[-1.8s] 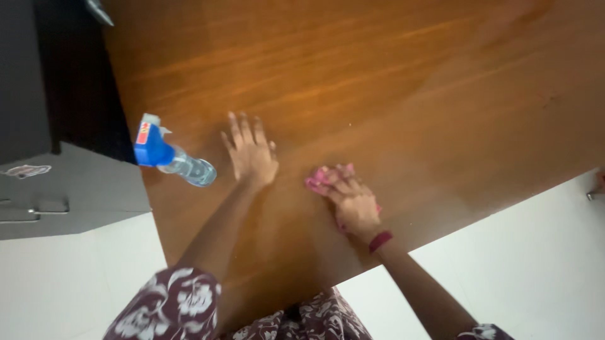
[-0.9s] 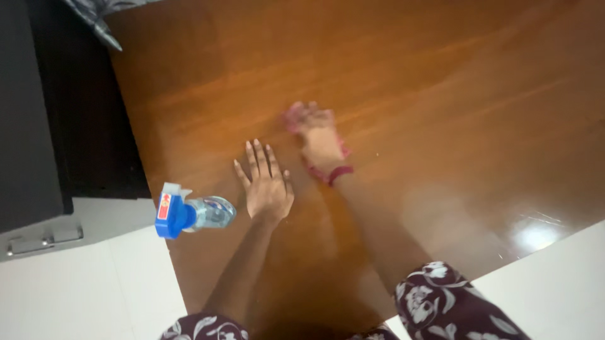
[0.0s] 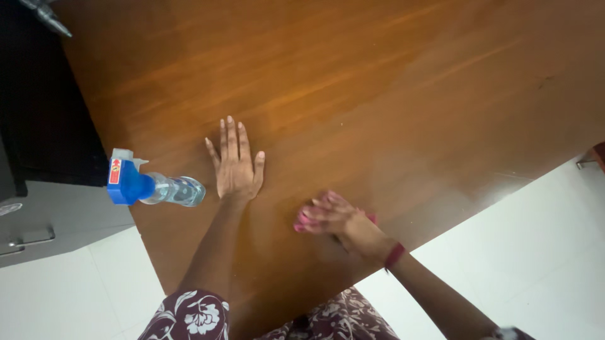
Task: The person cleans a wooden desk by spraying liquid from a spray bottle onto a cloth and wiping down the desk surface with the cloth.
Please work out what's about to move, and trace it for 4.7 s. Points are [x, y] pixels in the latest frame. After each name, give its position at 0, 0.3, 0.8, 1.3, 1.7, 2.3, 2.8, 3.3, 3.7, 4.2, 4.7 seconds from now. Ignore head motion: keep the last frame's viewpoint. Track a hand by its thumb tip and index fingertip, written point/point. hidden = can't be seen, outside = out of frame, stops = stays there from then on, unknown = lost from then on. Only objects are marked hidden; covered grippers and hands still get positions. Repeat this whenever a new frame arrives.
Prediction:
pink cloth: [326, 219] [334, 219] [352, 164] [385, 161] [307, 148] [406, 189] [412, 177] [396, 204] [456, 191] [387, 199] [361, 186]
left hand: [260, 151]/[236, 122] [264, 154]/[245, 126] [262, 156]/[249, 130] [258, 156]/[247, 132] [256, 155]/[241, 127] [252, 152]/[237, 125] [270, 149]/[254, 124] [294, 149]/[287, 122] [305, 154]/[287, 123] [308, 163]/[279, 123] [270, 150]/[256, 122]
right hand: [334, 226]/[304, 223] [340, 228]/[311, 219] [355, 173]/[336, 142] [384, 159]/[380, 127] [302, 159]/[286, 124] [409, 195]/[400, 168] [404, 187]/[415, 154] [401, 207]/[379, 179] [456, 194]/[445, 171] [392, 203]/[371, 190] [355, 199]/[348, 173]

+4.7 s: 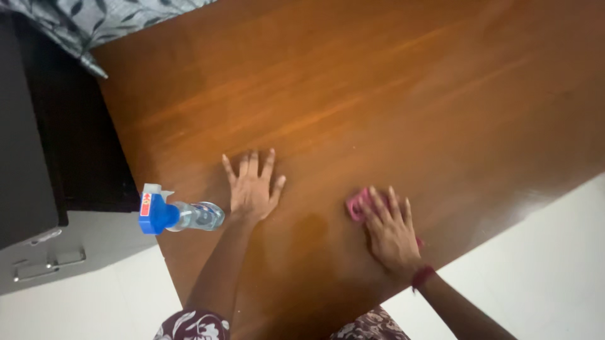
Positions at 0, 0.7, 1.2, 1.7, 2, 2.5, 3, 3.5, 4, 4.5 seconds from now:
clear spray bottle with blue head: [181, 214] [181, 214] [181, 214] [181, 214] [181, 214] [181, 214] [181, 214] [177, 232] [182, 237] [196, 247]
pink cloth: [374, 214] [301, 121] [284, 161] [280, 175] [285, 240] [287, 242] [225, 181] [290, 210] [388, 200] [283, 255]
left hand: [283, 178]/[270, 151] [257, 166]/[238, 141] [248, 173]/[232, 148] [249, 199]/[238, 175] [251, 222]/[241, 193] [259, 236]/[258, 204] [198, 318]/[202, 296] [197, 237]/[175, 199] [199, 218]/[188, 215] [210, 230]/[205, 212]
right hand: [368, 227]/[361, 201] [303, 131]/[287, 100] [290, 179]/[271, 150] [281, 190]/[264, 164] [286, 259]/[261, 236] [264, 254]/[249, 236] [229, 186]/[202, 174] [292, 225]/[276, 194] [379, 204]/[381, 169] [287, 252]/[263, 232]

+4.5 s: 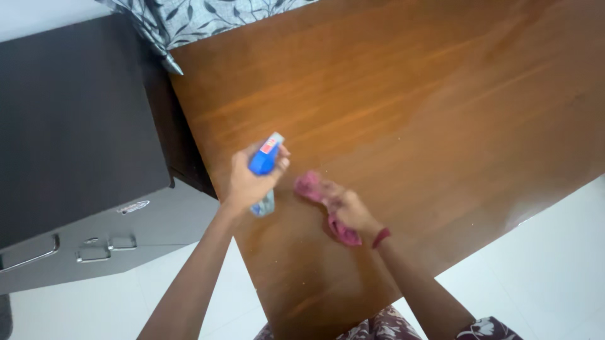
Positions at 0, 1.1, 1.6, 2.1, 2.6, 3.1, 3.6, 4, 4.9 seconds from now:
clear spray bottle with blue head: [265, 178] [278, 197] [187, 106] [218, 124] [231, 113] [246, 114] [251, 120] [268, 103] [268, 103]
pink cloth: [326, 206] [344, 171] [329, 191] [318, 193] [322, 236] [312, 164] [280, 177] [268, 209] [229, 152]
left hand: [281, 157]/[278, 143] [306, 178]/[295, 173] [199, 71]/[165, 65] [225, 97]/[213, 97] [243, 101]/[219, 89] [257, 102]/[225, 86] [257, 129]/[220, 95] [228, 143]/[216, 139] [213, 138]/[211, 129]
right hand: [330, 204]/[310, 185] [331, 163]/[331, 152] [331, 202]/[307, 175] [323, 201]/[299, 188] [333, 247]/[303, 233] [320, 175]/[296, 152] [288, 192]/[255, 167] [274, 225]/[245, 210] [212, 153]/[205, 129]

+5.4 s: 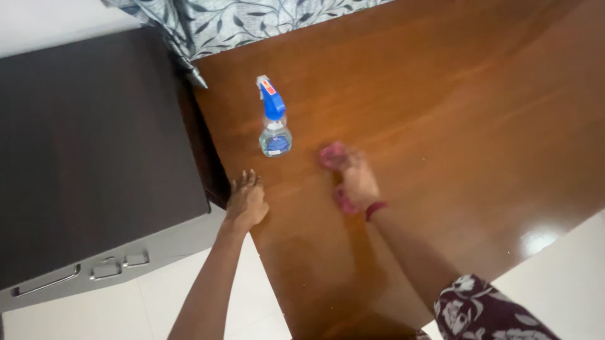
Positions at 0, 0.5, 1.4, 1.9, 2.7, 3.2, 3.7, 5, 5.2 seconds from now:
pink cloth: [341, 175] [321, 191] [412, 207] [459, 183] [363, 253] [381, 230] [505, 198] [330, 217] [347, 209]
left hand: [259, 198]/[257, 176] [263, 192]/[268, 179] [360, 209]/[350, 168] [352, 171]/[344, 147] [337, 192]/[334, 164] [360, 214]/[361, 176] [356, 217]/[357, 178] [311, 189]/[303, 171] [323, 189]/[315, 172]
right hand: [345, 185]/[331, 160] [338, 201]/[321, 181] [416, 220]/[404, 203] [453, 186]/[449, 154] [363, 271]/[335, 255] [392, 247]/[370, 236] [503, 209]/[493, 182] [314, 225]/[302, 217] [332, 221]/[323, 210]

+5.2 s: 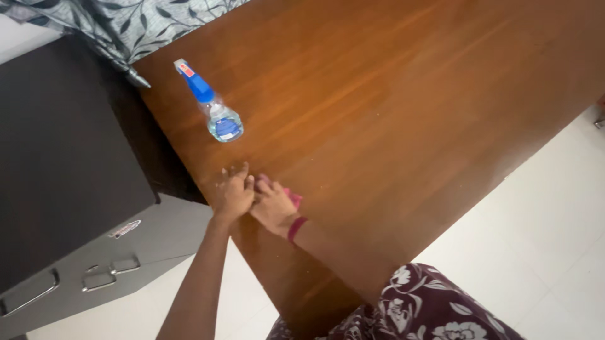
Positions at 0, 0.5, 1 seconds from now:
pink cloth: [278, 196] [365, 168] [418, 157]
left hand: [251, 179]/[244, 163] [275, 191]/[271, 165] [272, 198]/[274, 169]
right hand: [263, 210]/[253, 200] [364, 184]/[359, 160] [417, 156]/[419, 130]

